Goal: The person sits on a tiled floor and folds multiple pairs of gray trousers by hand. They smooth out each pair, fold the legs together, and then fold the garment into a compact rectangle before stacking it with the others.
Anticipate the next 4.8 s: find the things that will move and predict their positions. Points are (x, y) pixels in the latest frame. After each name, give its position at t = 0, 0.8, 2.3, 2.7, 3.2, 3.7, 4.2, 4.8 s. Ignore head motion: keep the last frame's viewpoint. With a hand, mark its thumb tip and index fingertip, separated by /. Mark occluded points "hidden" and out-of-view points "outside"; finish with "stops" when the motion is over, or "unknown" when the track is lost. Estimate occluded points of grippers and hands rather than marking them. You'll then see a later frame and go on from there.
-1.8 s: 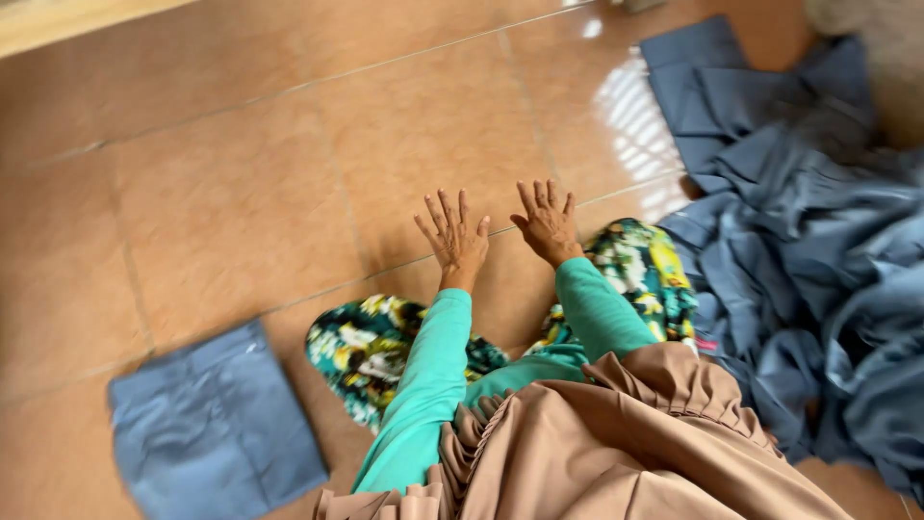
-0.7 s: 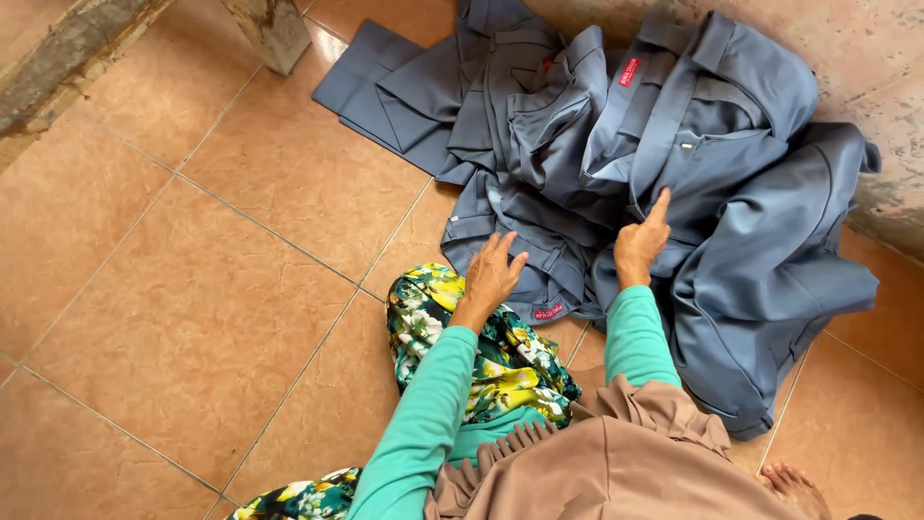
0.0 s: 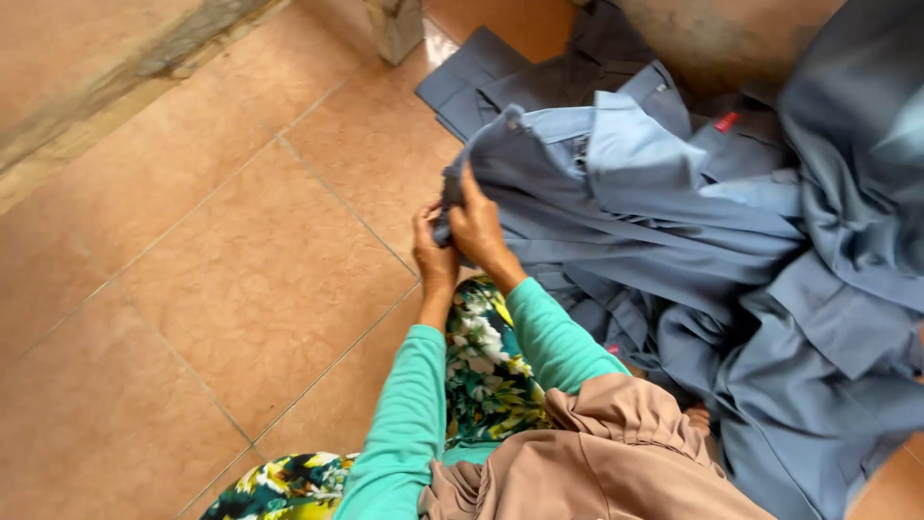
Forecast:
gray trousers: (650, 202) (527, 233) (499, 272) (461, 262) (265, 222) (292, 317) (235, 352) (144, 374)
left hand: (456, 222)/(434, 198) (384, 251)/(369, 245) (351, 226)/(361, 235) (302, 232)/(297, 235) (31, 342)/(43, 324) (152, 509)/(165, 499) (232, 361)/(273, 361) (21, 444)/(70, 408)
right hand: (455, 208)/(460, 160) (497, 186)/(499, 172) (423, 260)/(429, 254) (525, 248)/(536, 240) (386, 154)/(353, 145) (379, 331)/(366, 330) (304, 368)/(302, 372) (374, 214)/(361, 221)

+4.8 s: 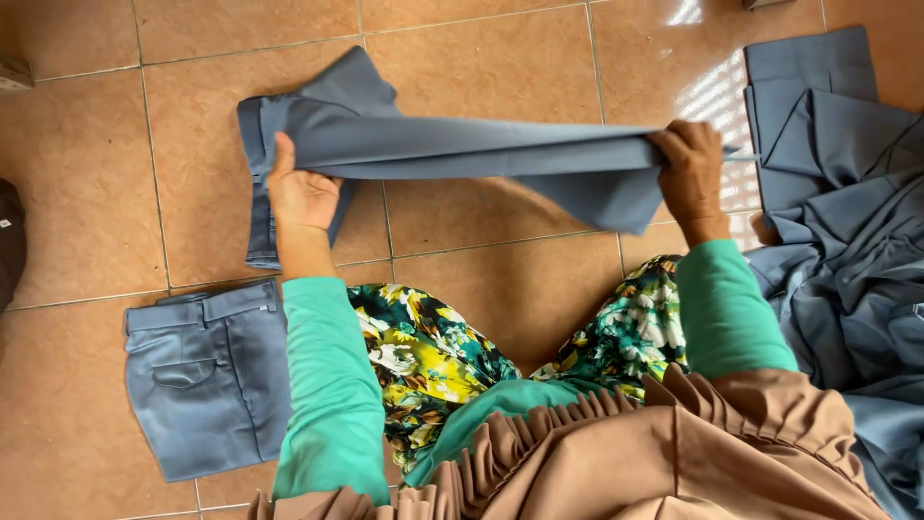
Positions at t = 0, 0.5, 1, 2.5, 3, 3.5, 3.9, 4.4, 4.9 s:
gray trousers: (433, 147) (444, 187) (446, 185) (444, 185) (485, 181) (525, 177) (448, 175) (442, 175) (517, 195)
left hand: (275, 132)/(311, 128) (306, 242)/(314, 260) (436, 251)/(441, 233) (436, 268)/(429, 259) (500, 289)/(509, 237) (582, 219)/(586, 211) (467, 207)/(445, 212) (438, 242)/(436, 222) (548, 294)/(545, 256)
right hand: (667, 143)/(650, 141) (610, 274)/(585, 246) (620, 220)/(649, 195) (601, 224)/(628, 223) (702, 189)/(702, 162) (687, 138)/(698, 124) (569, 195)/(575, 174) (604, 219)/(608, 206) (637, 202)/(646, 157)

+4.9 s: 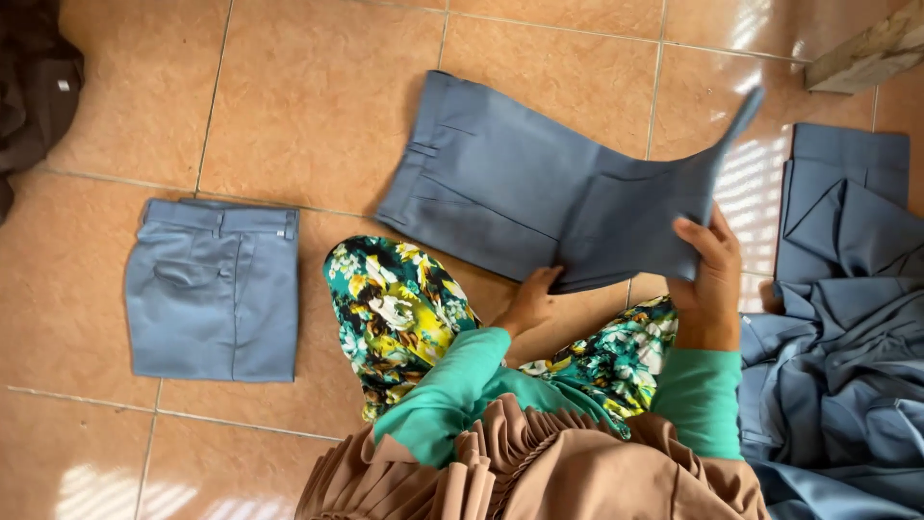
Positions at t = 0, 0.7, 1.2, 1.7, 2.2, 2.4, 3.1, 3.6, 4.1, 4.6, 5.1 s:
gray trousers: (556, 195) (511, 191) (548, 203) (545, 203) (502, 214) (486, 205) (548, 210) (518, 226) (271, 215) (229, 281) (234, 282)
left hand: (554, 302)/(562, 264) (522, 272)/(515, 282) (482, 232)/(473, 228) (483, 243)/(452, 232) (472, 234)/(460, 227) (533, 195)/(501, 182) (534, 267)/(504, 269) (493, 264)/(474, 245) (218, 298)/(204, 275) (250, 371)/(219, 380) (270, 367)/(237, 379)
right hand: (674, 221)/(693, 183) (538, 300)/(544, 257) (569, 285)/(597, 248) (555, 307)/(587, 255) (555, 299)/(546, 258) (529, 286)/(520, 292) (564, 275)/(546, 281) (607, 217)/(604, 231) (325, 135)/(327, 101) (304, 243)/(317, 216) (302, 245)/(319, 205)

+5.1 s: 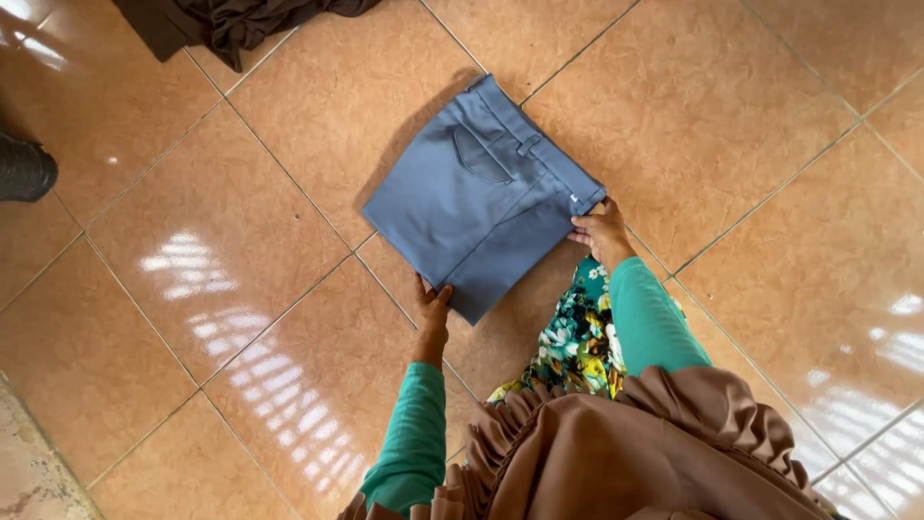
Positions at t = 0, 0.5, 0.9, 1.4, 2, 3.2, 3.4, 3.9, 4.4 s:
left hand: (450, 283)/(414, 269) (498, 254)/(476, 221) (532, 243)/(509, 211) (651, 244)/(645, 202) (747, 308)/(752, 269) outside outside outside outside
right hand: (570, 217)/(602, 194) (552, 229)/(562, 188) (563, 234)/(574, 194) (668, 258)/(704, 225) (765, 339)/(814, 326) outside outside outside outside

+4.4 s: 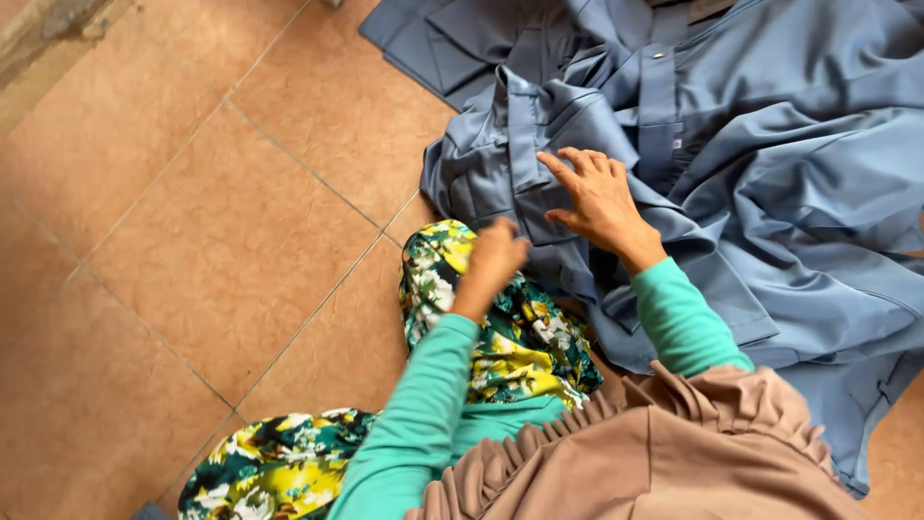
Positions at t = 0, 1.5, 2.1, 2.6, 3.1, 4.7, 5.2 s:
gray trousers: (635, 202) (546, 121) (442, 215) (409, 233) (404, 248) (223, 357) (214, 360)
left hand: (525, 243)/(513, 233) (392, 218)/(406, 179) (344, 297)/(342, 293) (295, 340)/(296, 335) (234, 328)/(239, 338) (181, 445)/(212, 447) (252, 359)/(275, 352)
right hand: (550, 219)/(543, 157) outside/(636, 6) (331, 221)/(337, 203) (314, 347)/(295, 336) (360, 313)/(340, 306) (347, 316)/(344, 318) (370, 279)/(364, 276)

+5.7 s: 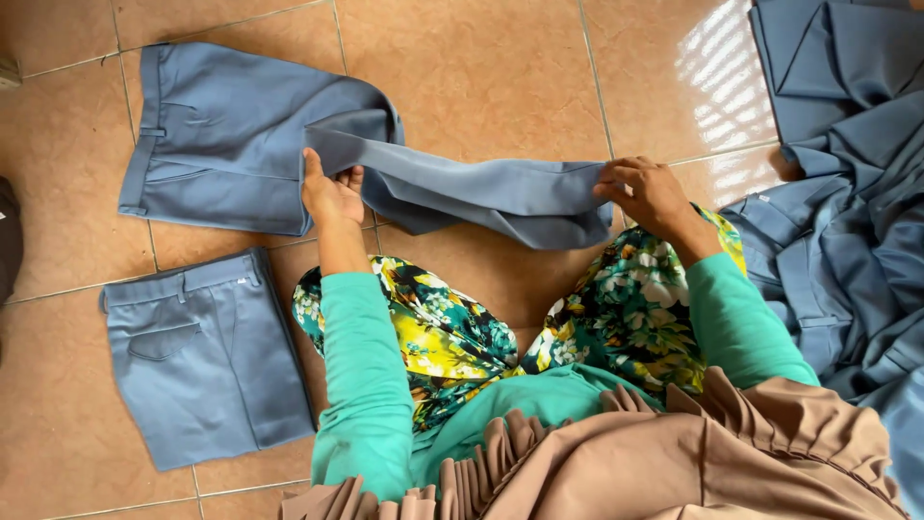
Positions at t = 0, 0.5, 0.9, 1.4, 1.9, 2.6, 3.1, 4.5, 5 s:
gray trousers: (368, 159) (352, 160) (368, 87) (419, 131) (425, 128) (436, 129) (443, 120) (510, 140) (386, 178)
left hand: (305, 144)/(320, 159) (280, 147)/(305, 156) (253, 78)/(259, 94) (415, 185)/(435, 218) (471, 88)/(476, 68) (464, 73)/(455, 66) (456, 49)/(452, 44) (588, 251)/(559, 202) (590, 280)/(590, 276)
right hand: (593, 192)/(596, 181) (518, 199)/(512, 168) (635, 31)/(609, 23) (683, 178)/(662, 166) (678, 146)/(692, 132) (687, 162)/(707, 140) (688, 170)/(705, 155) (797, 80)/(800, 47) (480, 162)/(483, 112)

